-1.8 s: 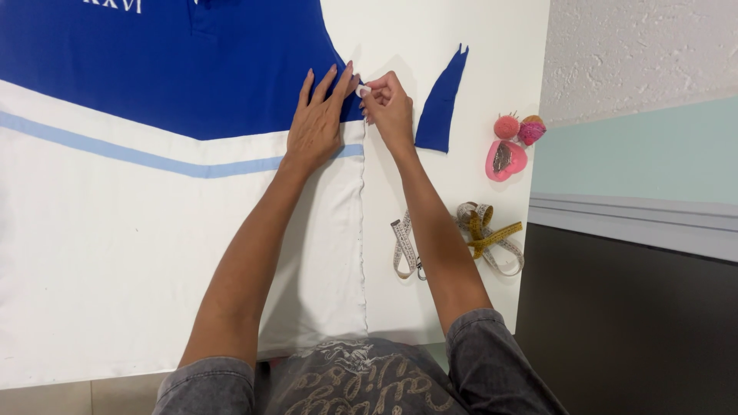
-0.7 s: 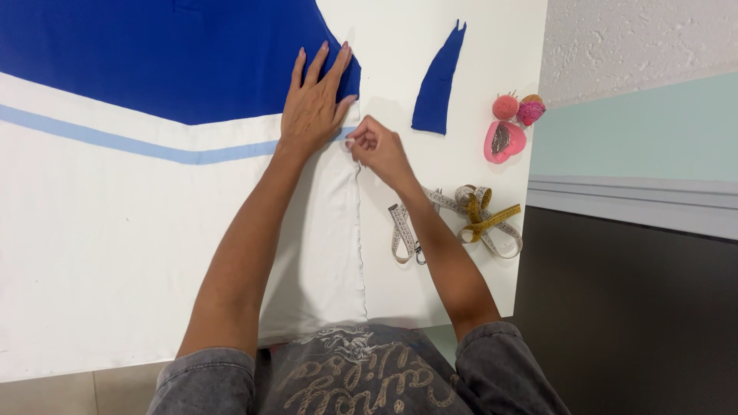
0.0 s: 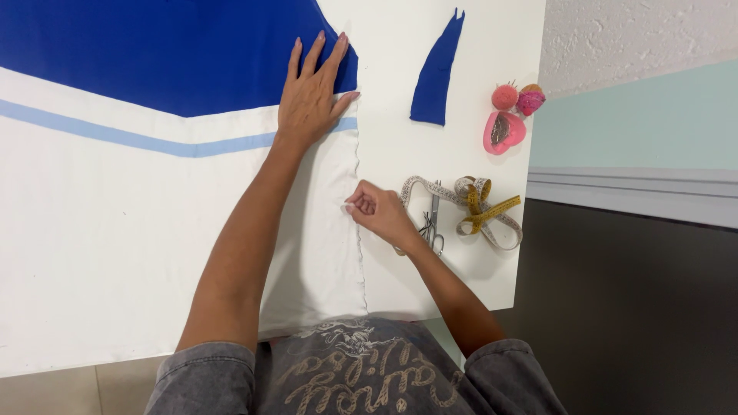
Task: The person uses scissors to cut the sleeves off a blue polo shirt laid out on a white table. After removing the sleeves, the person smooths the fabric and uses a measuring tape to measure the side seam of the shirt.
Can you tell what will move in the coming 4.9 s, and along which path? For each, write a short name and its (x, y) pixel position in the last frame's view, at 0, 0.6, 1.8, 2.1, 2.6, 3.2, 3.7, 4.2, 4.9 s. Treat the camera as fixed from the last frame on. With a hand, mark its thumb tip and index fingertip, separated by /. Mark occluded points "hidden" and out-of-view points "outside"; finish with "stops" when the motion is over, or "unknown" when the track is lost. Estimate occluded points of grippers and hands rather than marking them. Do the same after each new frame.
small white tailor's chalk: (347, 206) (356, 222) (348, 184) (345, 183) (351, 155) (353, 109) (345, 62) (351, 54) (347, 83)
left hand: (364, 90)/(346, 36) (364, 90)/(349, 39) (344, 228)/(346, 216) (344, 228)/(346, 217) (343, 229)/(347, 219) (348, 221)/(351, 205) (348, 203)/(347, 176) (325, 85)/(326, 48) (332, 66)/(346, 30)
right hand: (347, 208)/(352, 209) (355, 224)/(364, 225) (349, 188)/(350, 182) (348, 187)/(350, 181) (349, 160)/(353, 154) (349, 112)/(352, 106) (346, 57)/(353, 62) (352, 52)/(355, 47) (351, 80)/(352, 74)

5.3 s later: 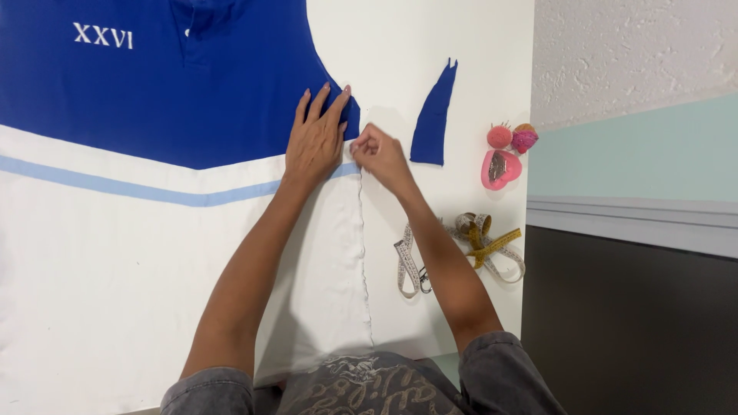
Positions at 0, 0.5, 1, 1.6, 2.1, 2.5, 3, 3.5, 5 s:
blue and white polo shirt: (199, 201) (199, 201) (199, 201) (199, 201) (199, 201) (199, 201) (199, 201) (199, 201) (98, 202)
small white tailor's chalk: (352, 146) (356, 214) (354, 255) (393, 288) (424, 315) (424, 315) (424, 315) (424, 315) hidden
silver metal scissors: (423, 278) (423, 278) (423, 278) (423, 278) (423, 278) (423, 278) (451, 295) (483, 360) (202, 72)
left hand: (344, 120)/(349, 89) (353, 127)/(347, 93) (363, 232)/(363, 205) (362, 239)/(360, 212) unknown
right hand: (353, 153)/(352, 145) (352, 217)/(362, 220) (355, 262)/(355, 254) (391, 365)/(388, 359) (435, 301)/(443, 299) (429, 273)/(441, 268) (448, 281)/(457, 275) (477, 329)/(462, 321) (252, 51)/(205, 3)

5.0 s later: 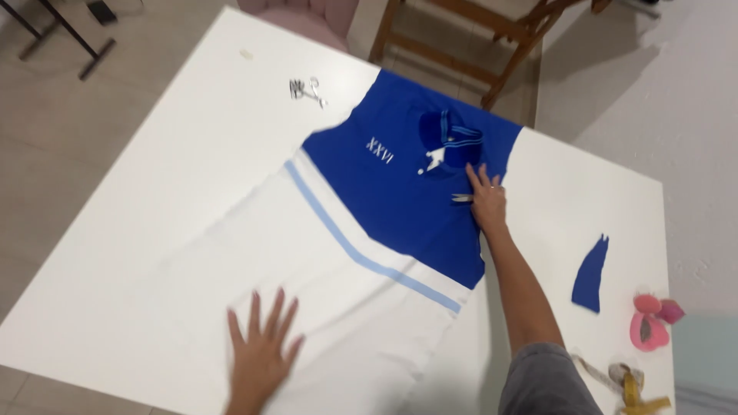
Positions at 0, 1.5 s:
blue and white polo shirt: (357, 256) (351, 243)
silver metal scissors: (466, 198) (533, 246)
right hand: (478, 192)/(468, 162) (539, 264)/(534, 238)

